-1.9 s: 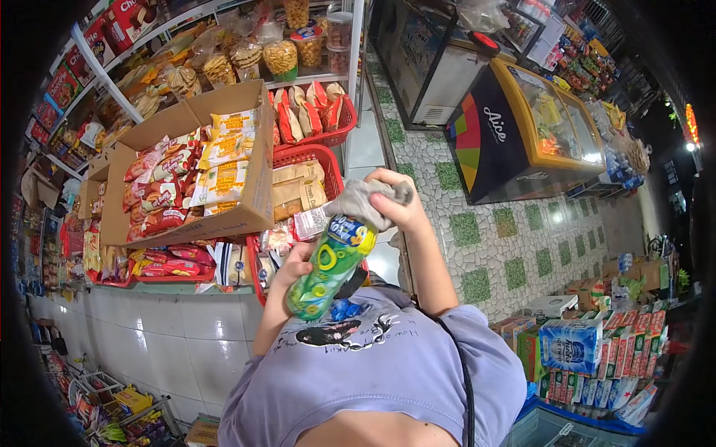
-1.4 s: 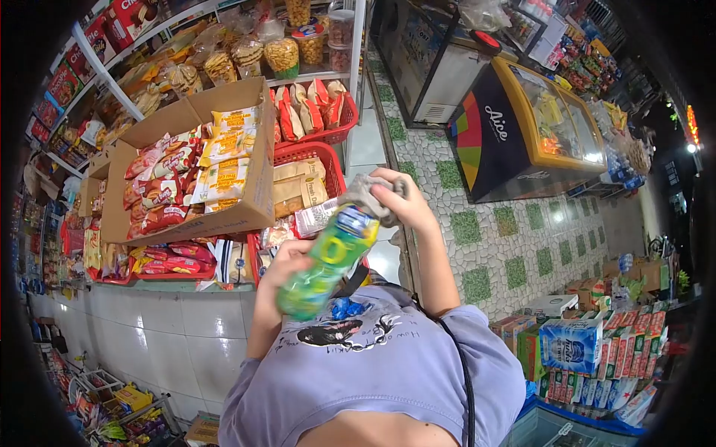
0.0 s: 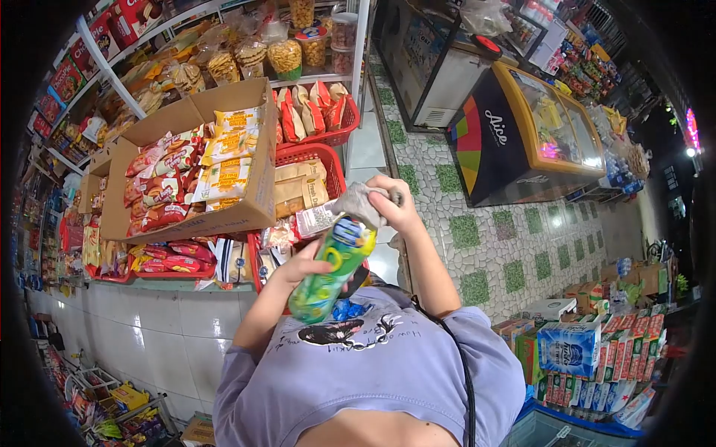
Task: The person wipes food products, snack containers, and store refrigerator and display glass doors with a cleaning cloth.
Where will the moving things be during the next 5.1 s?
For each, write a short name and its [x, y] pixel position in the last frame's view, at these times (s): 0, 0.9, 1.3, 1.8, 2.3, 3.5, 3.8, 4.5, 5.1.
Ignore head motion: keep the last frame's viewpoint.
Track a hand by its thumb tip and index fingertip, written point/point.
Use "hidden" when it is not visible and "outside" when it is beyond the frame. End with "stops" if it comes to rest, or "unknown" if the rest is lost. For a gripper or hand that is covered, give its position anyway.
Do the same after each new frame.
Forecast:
green plastic drink bottle: [333, 264] [320, 258] [322, 228] [313, 278] [321, 256] [292, 249] [286, 266] stops
gray cleaning cloth: [360, 202] [349, 193] [354, 203] [337, 220] [355, 207] [422, 220] [412, 221] [493, 205] [470, 156]
left hand: [329, 263]/[351, 242] [307, 252]/[347, 244] [323, 251]/[317, 206] [293, 266]/[350, 274] [336, 265]/[329, 222] [308, 259]/[282, 238] [340, 269]/[329, 244] [450, 228]/[449, 210] [446, 167]/[439, 156]
right hand: [366, 193]/[365, 194] [363, 196]/[360, 183] [356, 200]/[357, 200] [355, 226]/[351, 208] [359, 205]/[363, 200] [439, 203]/[443, 210] [433, 202]/[435, 207] [512, 184]/[509, 191] [480, 144]/[475, 140]

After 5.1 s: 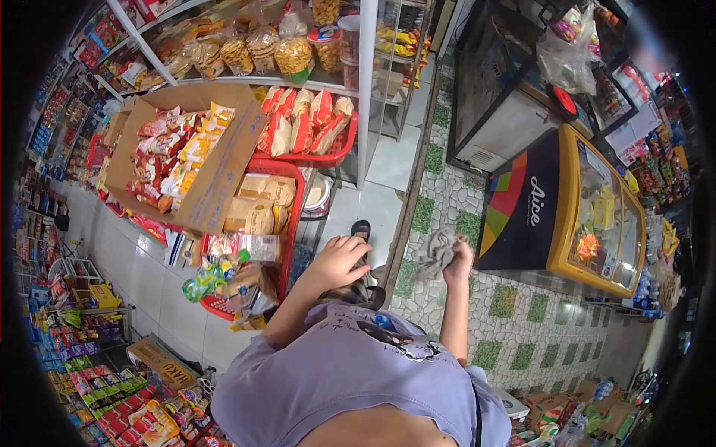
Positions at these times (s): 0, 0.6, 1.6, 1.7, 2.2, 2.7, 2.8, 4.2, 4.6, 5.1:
gray cleaning cloth: [437, 254] [431, 94] outside outside outside outside outside [377, 44] outside [384, 31]
left hand: [368, 269]/[370, 250] [373, 64]/[367, 47] outside/[357, 0] stops
right hand: [457, 244]/[457, 234] [435, 88]/[441, 79] outside outside outside outside outside [382, 57]/[384, 53] outside [381, 35]/[386, 20]

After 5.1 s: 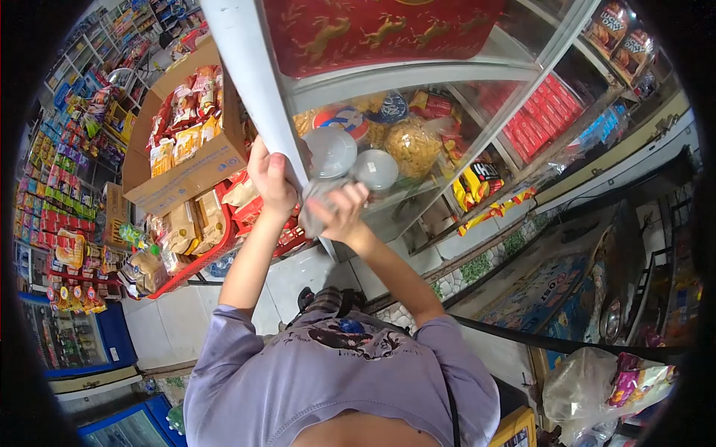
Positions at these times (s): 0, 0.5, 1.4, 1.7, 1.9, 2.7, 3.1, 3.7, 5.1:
gray cleaning cloth: [321, 203] [471, 148] [368, 215] [466, 151] [476, 164] [405, 193] [496, 98] [342, 164] [492, 114]
right hand: [328, 200]/[333, 189] [461, 149]/[459, 136] [390, 214]/[370, 219] [463, 160]/[463, 143] [466, 156]/[482, 158] [418, 205]/[398, 201] [486, 113]/[505, 89] [331, 190]/[349, 165] [493, 99]/[512, 105]

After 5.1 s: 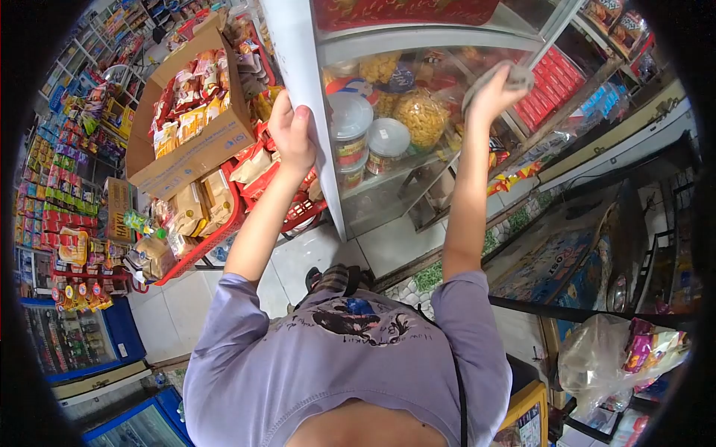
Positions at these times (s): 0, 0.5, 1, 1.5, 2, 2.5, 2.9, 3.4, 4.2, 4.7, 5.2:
gray cleaning cloth: [500, 80] [373, 135] [378, 142] [379, 143] [379, 149] [379, 152] [381, 151] [382, 149] [387, 146] stops
left hand: [299, 105]/[312, 81] [300, 105]/[311, 79] [302, 104]/[312, 98] [301, 107]/[313, 96] [302, 106]/[313, 100] [300, 107]/[311, 95] [301, 108]/[310, 94] [301, 106]/[313, 96] [309, 104]/[313, 94] [310, 101]/[311, 91] [311, 97]/[309, 94]
right hand: [501, 67]/[519, 73] [364, 148]/[372, 129] [363, 152]/[381, 133] [364, 152]/[377, 137] [363, 157]/[378, 141] [362, 158]/[381, 139] [363, 158]/[385, 142] [363, 159]/[381, 143] [360, 160]/[402, 143] [364, 155]/[408, 145] [363, 153]/[402, 144]

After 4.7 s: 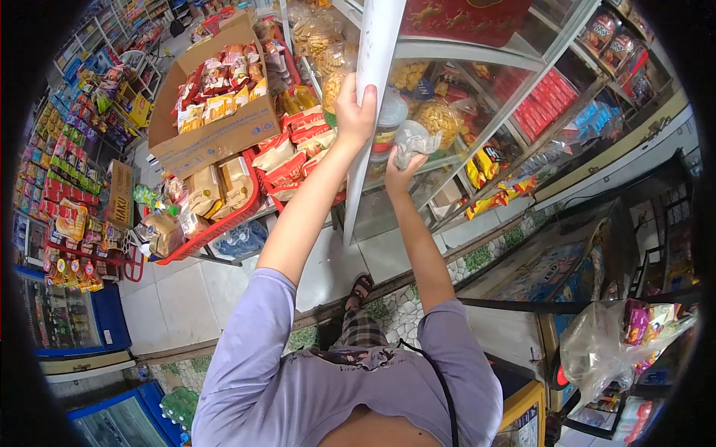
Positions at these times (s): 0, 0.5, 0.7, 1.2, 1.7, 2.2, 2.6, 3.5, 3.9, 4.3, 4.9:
gray cleaning cloth: [415, 141] [414, 142] [413, 145] [399, 171] [451, 128] [490, 60] [460, 88] [381, 149] [494, 105] [427, 173] [460, 131]
right hand: [392, 148]/[431, 141] [392, 146]/[426, 141] [393, 148]/[418, 145] [387, 169]/[404, 163] [444, 120]/[463, 120] [462, 51]/[508, 50] [465, 95]/[468, 85] [355, 164]/[371, 138] [491, 99]/[512, 104] [443, 159]/[452, 166] [469, 124]/[476, 125]

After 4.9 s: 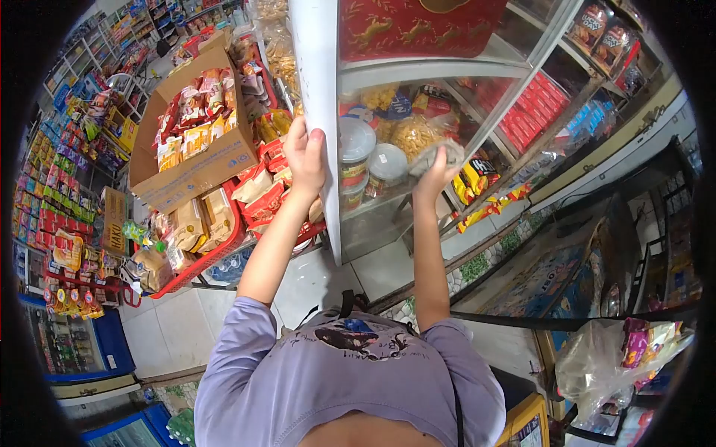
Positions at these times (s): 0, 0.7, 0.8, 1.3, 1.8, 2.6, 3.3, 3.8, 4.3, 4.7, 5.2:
gray cleaning cloth: [436, 155] [409, 337] [398, 372] [389, 438] outside outside outside outside outside outside outside
left hand: [317, 131]/[323, 120] [312, 128]/[313, 119] [317, 128]/[321, 124] [321, 121]/[331, 120] outside outside stops
right hand: [446, 148]/[455, 146] [404, 335]/[415, 336] [400, 369]/[410, 378] [263, 396]/[261, 396] outside outside outside outside outside outside outside

